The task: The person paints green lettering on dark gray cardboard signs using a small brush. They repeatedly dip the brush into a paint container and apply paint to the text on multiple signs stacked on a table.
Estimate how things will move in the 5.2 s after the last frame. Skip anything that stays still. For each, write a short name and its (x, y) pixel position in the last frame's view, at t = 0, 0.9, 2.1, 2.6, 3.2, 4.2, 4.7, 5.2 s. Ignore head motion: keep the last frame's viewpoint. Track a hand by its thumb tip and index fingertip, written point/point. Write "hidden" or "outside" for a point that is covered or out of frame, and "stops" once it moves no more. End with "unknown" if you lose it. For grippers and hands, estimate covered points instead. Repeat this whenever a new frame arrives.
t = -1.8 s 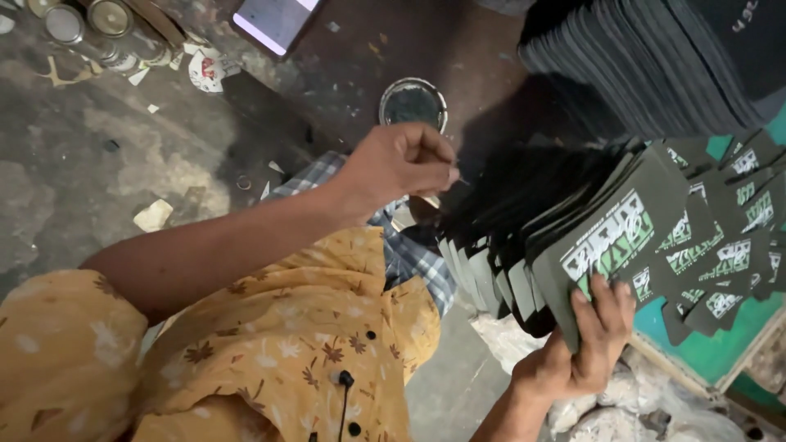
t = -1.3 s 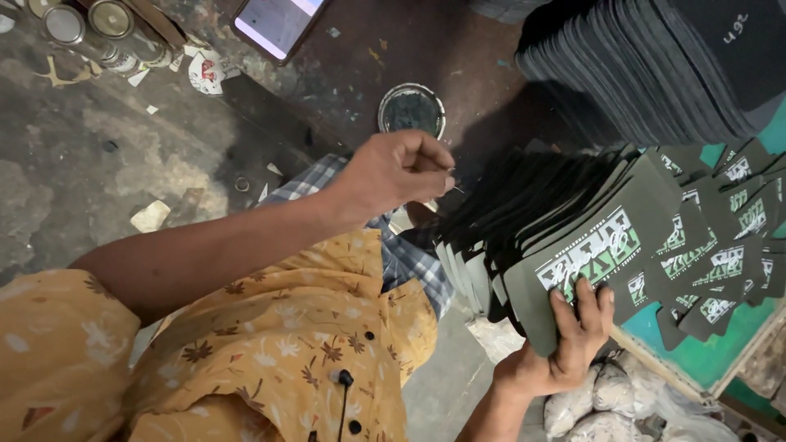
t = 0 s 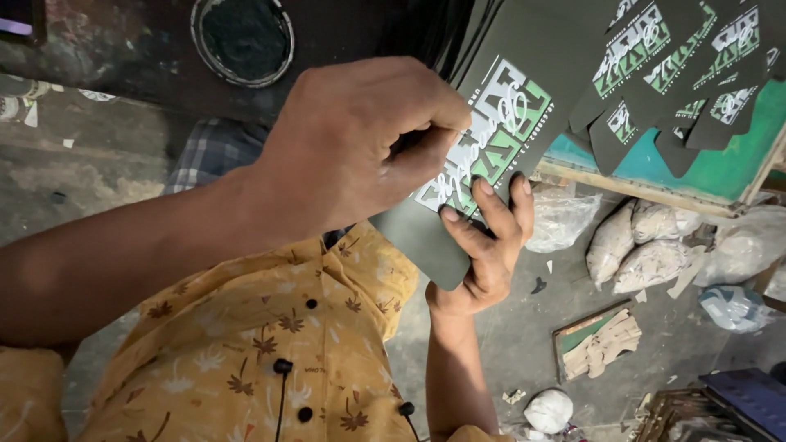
dark gray sign with green and white lettering: (489, 141) (487, 140) (484, 139) (482, 141) (481, 147) (477, 148) (472, 164) (471, 162)
left hand: (452, 129)/(453, 120) (449, 130)/(449, 125) (443, 131)/(438, 128) (441, 140)/(435, 137) (470, 98)/(470, 97) (453, 101)/(445, 100) (237, 73)/(231, 58) (243, 82)/(241, 70)
right hand: (440, 232)/(443, 215) (439, 232)/(442, 214) (438, 234)/(440, 213) (436, 235)/(439, 214) (434, 239)/(439, 218) (431, 240)/(436, 222) (434, 254)/(435, 229) (437, 247)/(436, 229)

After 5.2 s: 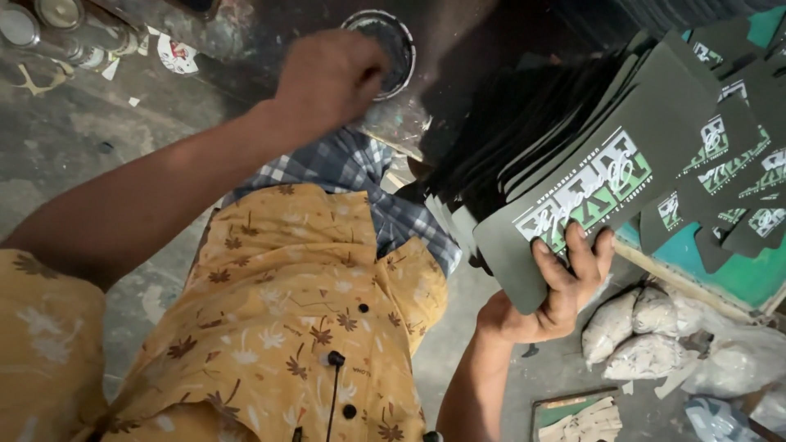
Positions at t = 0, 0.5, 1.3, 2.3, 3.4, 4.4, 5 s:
dark gray sign with green and white lettering: (585, 196) (612, 206) (646, 201) (644, 189) (626, 181) stops
left hand: (377, 78)/(381, 68) (652, 152)/(652, 143) (687, 159)/(692, 160) (638, 175)/(642, 164) (560, 207)/(573, 203) (553, 202)/(563, 201) (559, 189)/(561, 191)
right hand: (531, 263)/(531, 248) (532, 263)/(536, 245) (525, 255)/(538, 243) (531, 252)/(540, 237) (536, 262)/(539, 228) stops

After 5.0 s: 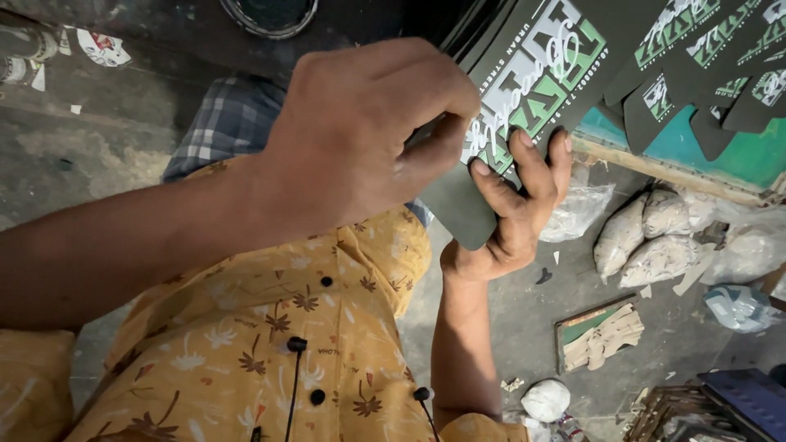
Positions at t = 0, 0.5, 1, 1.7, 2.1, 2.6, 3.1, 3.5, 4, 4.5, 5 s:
thin needle-like brush: hidden hidden hidden hidden hidden hidden hidden hidden outside outside (599, 58)
dark gray sign with green and white lettering: (531, 86) (533, 85) (532, 84) outside (734, 34) stops
dark gray sign with green and white lettering: hidden hidden hidden (545, 57) (545, 57) (531, 65) (524, 74) (520, 74) (503, 94) (518, 106) (522, 132)
left hand: (456, 113)/(449, 115) (454, 108)/(447, 113) (454, 110)/(447, 115) (252, 6)/outside (200, 49)/(190, 37) (258, 16)/outside (267, 12)/outside (260, 0)/outside outside outside (588, 65)/(574, 57)
right hand: (469, 213)/(472, 167) (470, 216)/(471, 168) (471, 214)/(471, 168) (770, 141)/(785, 137) (545, 160)/(605, 104) (509, 220)/(519, 177) (496, 199)/(498, 177) (493, 194)/(497, 178) (460, 210)/(459, 185) (464, 222)/(464, 197) (462, 210)/(483, 191)

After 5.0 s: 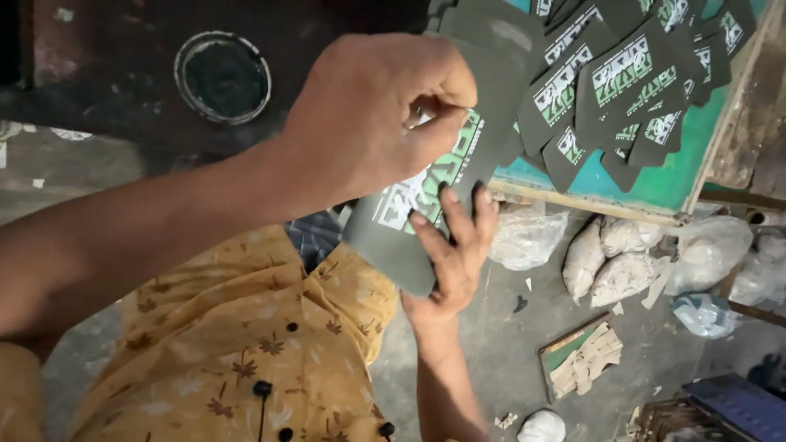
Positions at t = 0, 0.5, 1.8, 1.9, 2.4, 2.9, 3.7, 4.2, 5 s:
thin needle-like brush: (467, 108) hidden hidden hidden (417, 116) hidden hidden hidden hidden
dark gray sign with green and white lettering: (436, 166) (439, 168) (437, 165) (438, 165) (429, 161) (424, 163) (427, 155) stops
left hand: (462, 113)/(448, 109) (460, 112)/(454, 109) (459, 115)/(457, 110) (462, 114)/(458, 110) (413, 125)/(404, 110) (402, 125)/(394, 119) (385, 161)/(378, 146) (383, 156)/(374, 149) (384, 154)/(375, 145)

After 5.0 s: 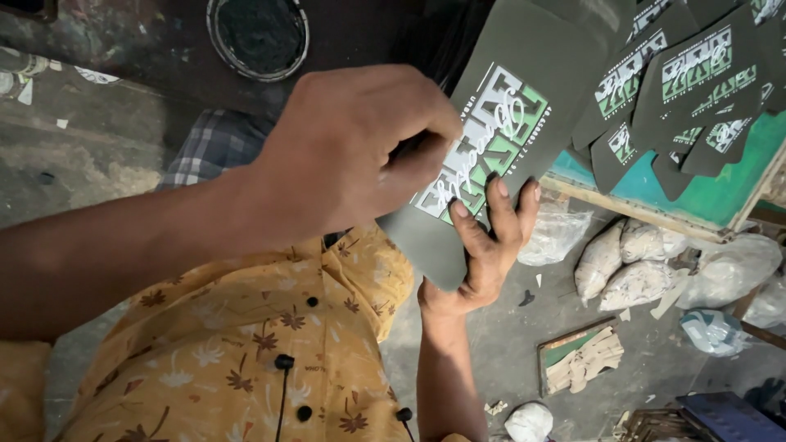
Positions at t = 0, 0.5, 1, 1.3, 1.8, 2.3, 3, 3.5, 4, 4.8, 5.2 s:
dark gray sign with green and white lettering: (484, 146) (483, 145) (484, 144) (484, 140) (502, 140) (503, 136) (500, 129) (495, 130) (505, 122) stops
left hand: (448, 146)/(443, 136) (445, 148)/(439, 139) (444, 146)/(439, 136) (429, 132)/(421, 122) (243, 40)/(240, 31) (261, 32)/(263, 18) (272, 27)/(269, 13) (403, 102)/(397, 84) (451, 167)/(444, 156) (446, 162)/(438, 162) (443, 162)/(437, 162)
right hand: (437, 227)/(450, 209) (434, 224)/(446, 209) (435, 225)/(448, 205) (437, 226)/(450, 204) (449, 227)/(455, 204) (440, 224)/(457, 193) (443, 212)/(456, 191) (442, 246)/(466, 194) (439, 216)/(468, 190) (432, 213)/(469, 189) (431, 218)/(468, 190)

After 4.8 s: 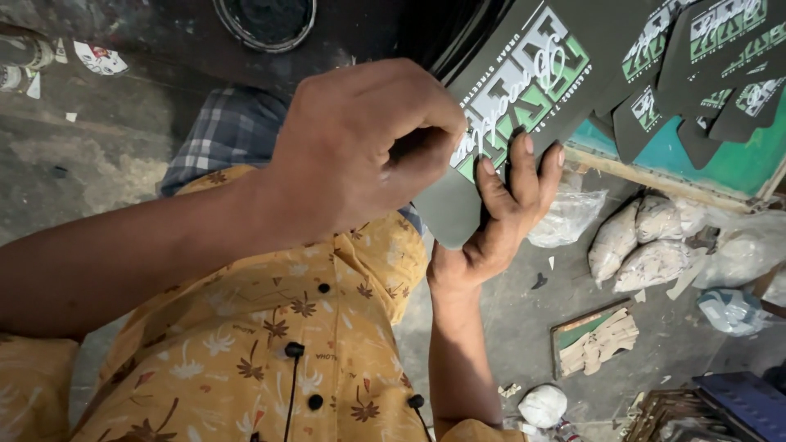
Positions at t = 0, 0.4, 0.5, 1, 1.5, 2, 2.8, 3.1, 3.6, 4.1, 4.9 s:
thin needle-like brush: hidden hidden hidden hidden hidden hidden hidden (381, 85) (360, 98) (351, 91) hidden
dark gray sign with green and white lettering: (516, 91) (515, 92) (516, 90) (517, 91) (518, 92) (516, 94) (512, 91) (604, 95) (670, 62) (746, 24) (746, 24)
dark gray sign with green and white lettering: hidden hidden hidden hidden hidden hidden hidden (560, 88) (560, 88) (569, 70) (545, 129)
left hand: (454, 132)/(445, 130) (450, 132)/(445, 130) (448, 134)/(442, 134) (449, 135)/(444, 132) (449, 139)/(439, 140) (447, 116)/(439, 117) (429, 103)/(419, 103) (360, 76)/(353, 76) (343, 89)/(328, 82) (335, 85)/(320, 79) (529, 79)/(525, 70)
right hand: (440, 192)/(478, 165) (439, 196)/(477, 166) (440, 195)/(477, 164) (440, 198)/(478, 166) (442, 201)/(478, 166) (441, 208)/(476, 167) (456, 205)/(476, 168) (683, 219)/(697, 173) outside (539, 223)/(573, 184) (457, 229)/(472, 206)

